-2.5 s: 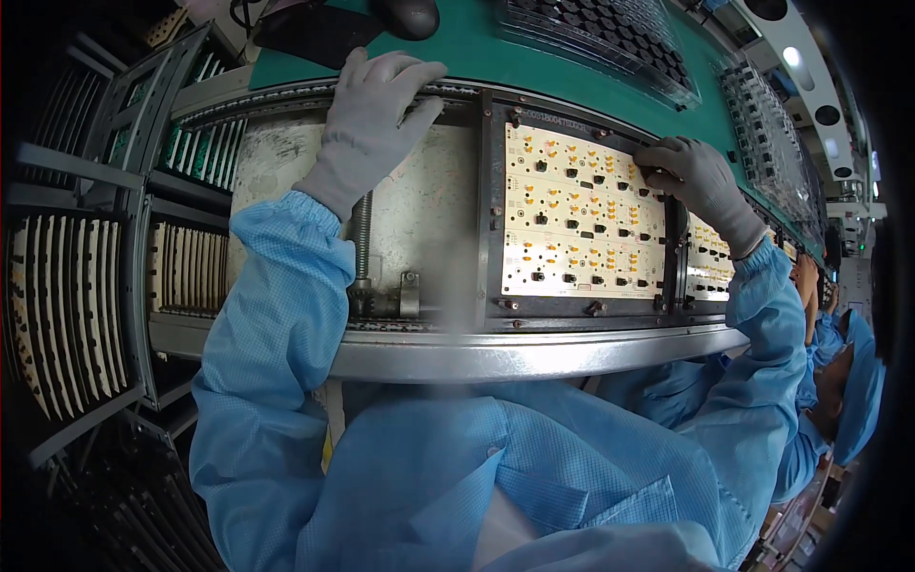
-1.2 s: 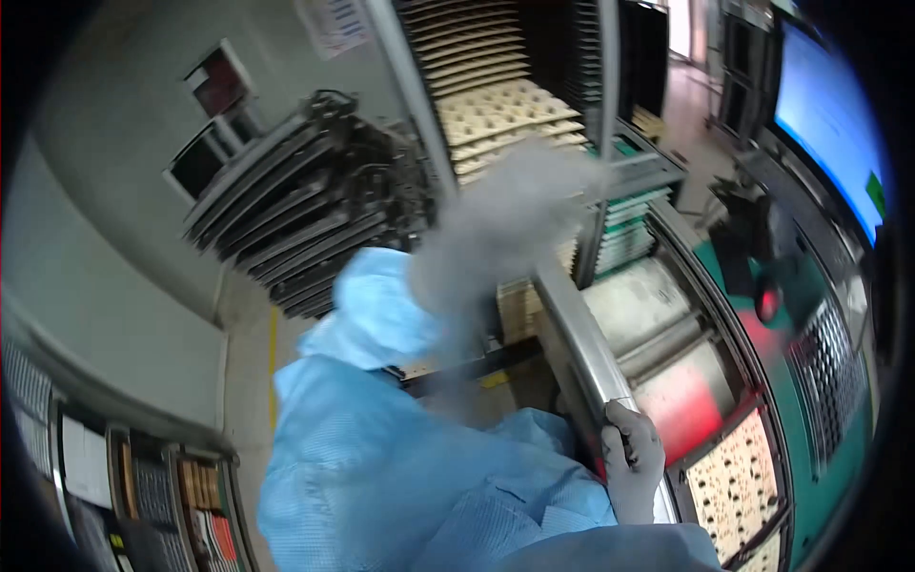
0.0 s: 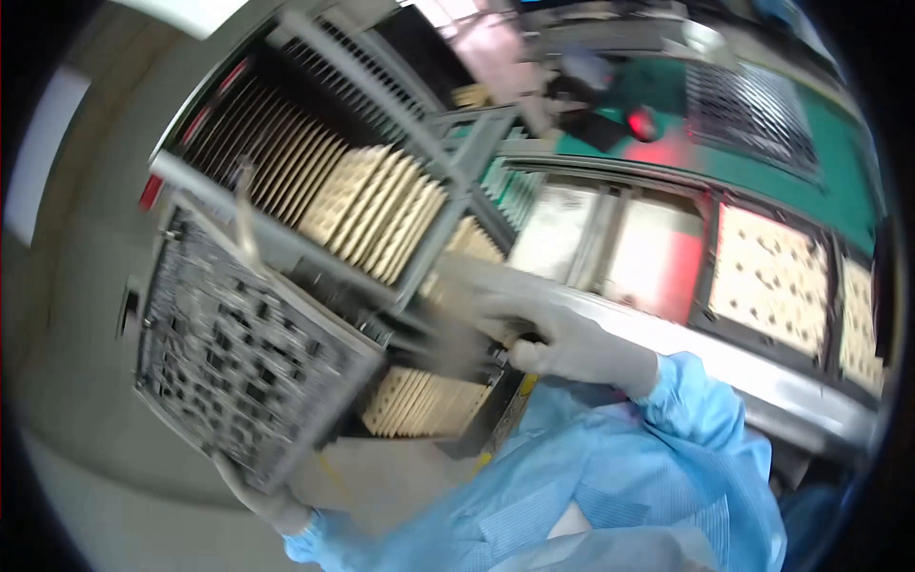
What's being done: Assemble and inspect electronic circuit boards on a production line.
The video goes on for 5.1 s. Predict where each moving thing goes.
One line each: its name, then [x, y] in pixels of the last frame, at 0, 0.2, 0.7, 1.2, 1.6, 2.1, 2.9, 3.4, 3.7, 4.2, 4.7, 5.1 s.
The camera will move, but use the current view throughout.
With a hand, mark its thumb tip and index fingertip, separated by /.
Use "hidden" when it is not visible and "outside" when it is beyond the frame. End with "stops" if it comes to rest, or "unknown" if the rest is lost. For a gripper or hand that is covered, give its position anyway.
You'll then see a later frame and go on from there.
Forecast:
dark metal board carrier pallet: [246, 350] [462, 270] [597, 255] [624, 239] [626, 243] [647, 241] [672, 255] stops
cream circuit board panel: hidden hidden hidden hidden hidden hidden [358, 174] [384, 176] [597, 187] [690, 174] [670, 216] [671, 248]
left hand: [236, 449]/[213, 422] [373, 386]/[341, 341] [498, 290]/[508, 255] [525, 279]/[549, 238] [547, 244]/[555, 237] [574, 245]/[572, 237] [360, 198]/[349, 194] [392, 203]/[387, 195] [560, 252]/[567, 245] [589, 183]/[579, 159] [569, 180]/[564, 158] [621, 294]/[639, 260]
right hand: [516, 335]/[491, 300] [656, 201]/[594, 191] [670, 248]/[703, 203] [689, 270]/[718, 220] [696, 272]/[726, 220] [700, 272]/[713, 227] [692, 317]/[688, 298] [664, 326]/[665, 311] [624, 307]/[613, 281] [710, 231]/[694, 217] [705, 265]/[684, 255] [684, 308]/[677, 292]

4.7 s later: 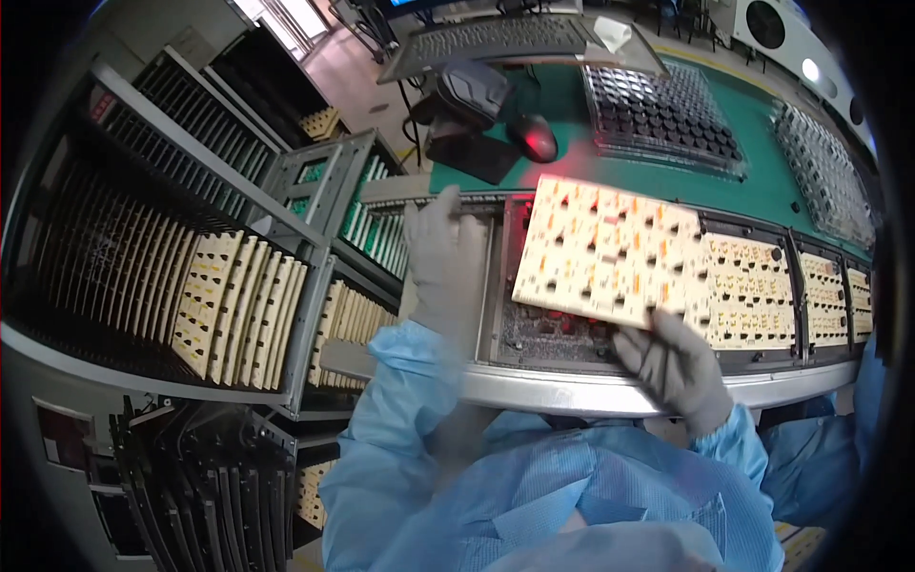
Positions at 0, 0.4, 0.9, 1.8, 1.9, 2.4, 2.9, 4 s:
cream circuit board panel: [612, 255] [609, 285] stops
left hand: [467, 222]/[457, 194] [558, 348]/[574, 307] [553, 341]/[560, 288] [561, 216]/[548, 196] [561, 210]/[546, 200] [547, 199]/[533, 169] [634, 368]/[640, 339] [553, 255]/[565, 216]
right hand: [661, 305]/[630, 293] [633, 345]/[618, 325] [676, 345]/[687, 297] [676, 230]/[680, 212] [672, 224]/[678, 216] [675, 289]/[698, 281] [702, 328]/[694, 314] [701, 107]/[704, 107]

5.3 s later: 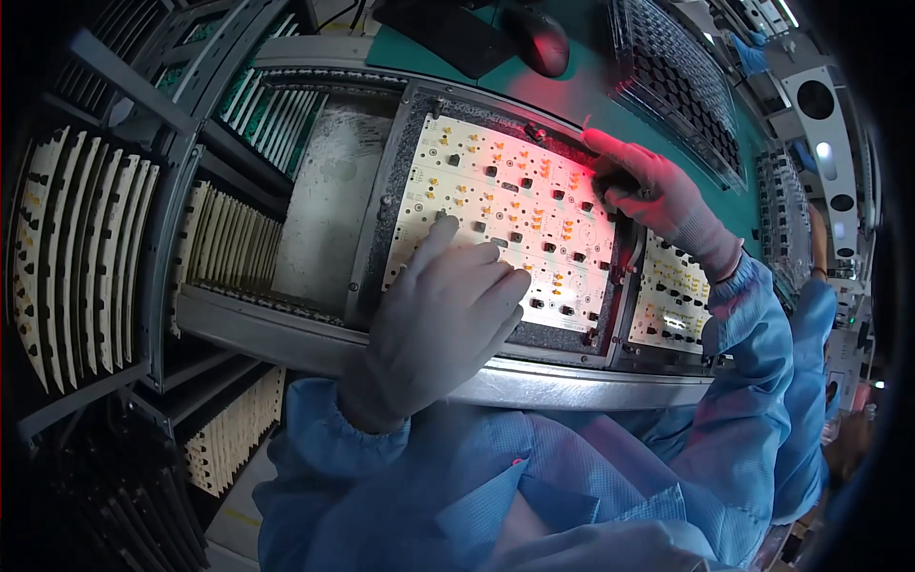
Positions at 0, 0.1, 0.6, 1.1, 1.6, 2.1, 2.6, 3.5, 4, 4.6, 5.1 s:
round black component: hidden hidden hidden hidden hidden hidden [653, 213] [597, 230] [592, 226] [599, 239] [599, 239]
left hand: [514, 313]/[520, 277] [512, 311]/[517, 276] [499, 304]/[507, 268] [486, 296]/[495, 262] [468, 291]/[479, 261] [445, 284]/[460, 260] [420, 272]/[438, 249] [432, 274]/[436, 240] [413, 261]/[425, 233] [397, 265]/[407, 237] [378, 265]/[392, 239]
right hand: [621, 203]/[589, 137] [621, 198]/[587, 133] [624, 199]/[586, 133] [620, 199]/[581, 132] [644, 142]/[628, 94] [662, 68]/[661, 67] [646, 224]/[647, 197] [619, 244]/[588, 198] [609, 238]/[578, 204] [696, 103]/[699, 87] [694, 105]/[695, 103]

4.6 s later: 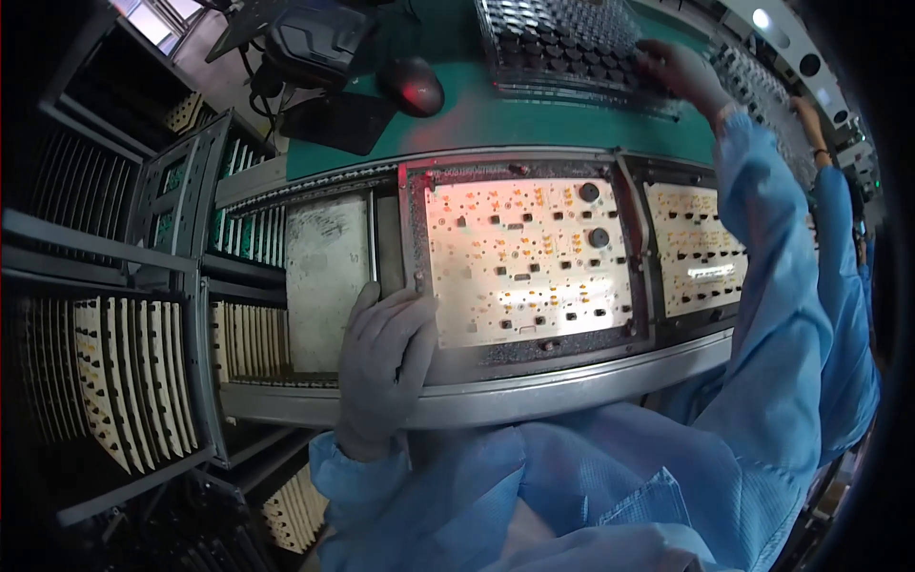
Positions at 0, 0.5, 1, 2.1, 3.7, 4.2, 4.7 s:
round black component: hidden hidden hidden [644, 245] [634, 264] [638, 267] [647, 262]
left hand: [430, 331]/[431, 304] [414, 335]/[418, 310] [404, 330]/[411, 307] [389, 328]/[392, 306] [383, 310]/[386, 289] [377, 309]/[379, 285] [379, 300]/[382, 276]
right hand: [646, 57]/[642, 40] [646, 60]/[646, 57] [636, 51]/[642, 49] [653, 249]/[633, 226] [641, 273]/[621, 238] [650, 268]/[622, 243] [659, 266]/[637, 238]

